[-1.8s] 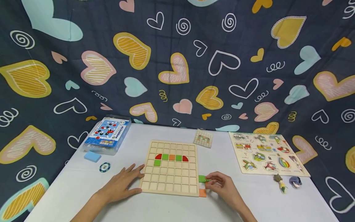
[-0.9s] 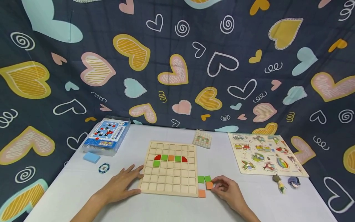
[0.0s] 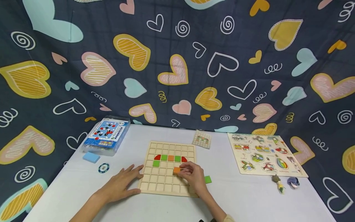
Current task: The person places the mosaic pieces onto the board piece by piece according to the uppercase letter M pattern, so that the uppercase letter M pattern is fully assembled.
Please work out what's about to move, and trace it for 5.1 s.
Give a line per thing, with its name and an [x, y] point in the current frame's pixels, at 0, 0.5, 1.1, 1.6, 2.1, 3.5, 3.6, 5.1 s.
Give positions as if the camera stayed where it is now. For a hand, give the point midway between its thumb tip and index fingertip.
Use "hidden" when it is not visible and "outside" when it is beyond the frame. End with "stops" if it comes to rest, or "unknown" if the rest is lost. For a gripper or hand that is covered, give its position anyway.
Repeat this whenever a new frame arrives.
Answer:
orange square tile: [177, 170] [163, 170] [157, 170] stops
green square tile: [207, 179] [207, 179] [207, 179] [207, 179] hidden [207, 171] [205, 170] [173, 165]
right hand: [177, 171] [162, 171] [156, 170] [157, 168] [181, 164] [208, 172] [206, 170] [174, 165]

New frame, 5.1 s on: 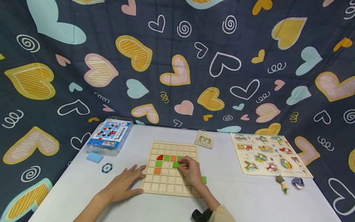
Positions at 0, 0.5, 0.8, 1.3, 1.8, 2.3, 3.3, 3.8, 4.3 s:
green square tile: [204, 180] [204, 180] [204, 180] [204, 180] [203, 180] [203, 174] [191, 166] [188, 166] [187, 166]
right hand: [176, 165] [174, 164] [176, 164] [203, 173] [204, 180] [204, 175] [192, 166] [188, 166] [189, 166]

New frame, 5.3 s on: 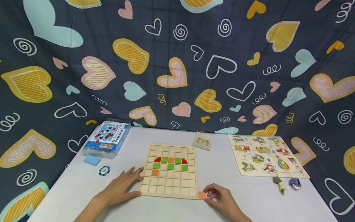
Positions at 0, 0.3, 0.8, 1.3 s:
orange square tile: [202, 195] [203, 191] [202, 185] [196, 177]
right hand: [201, 195] [204, 191] [203, 185] [197, 177]

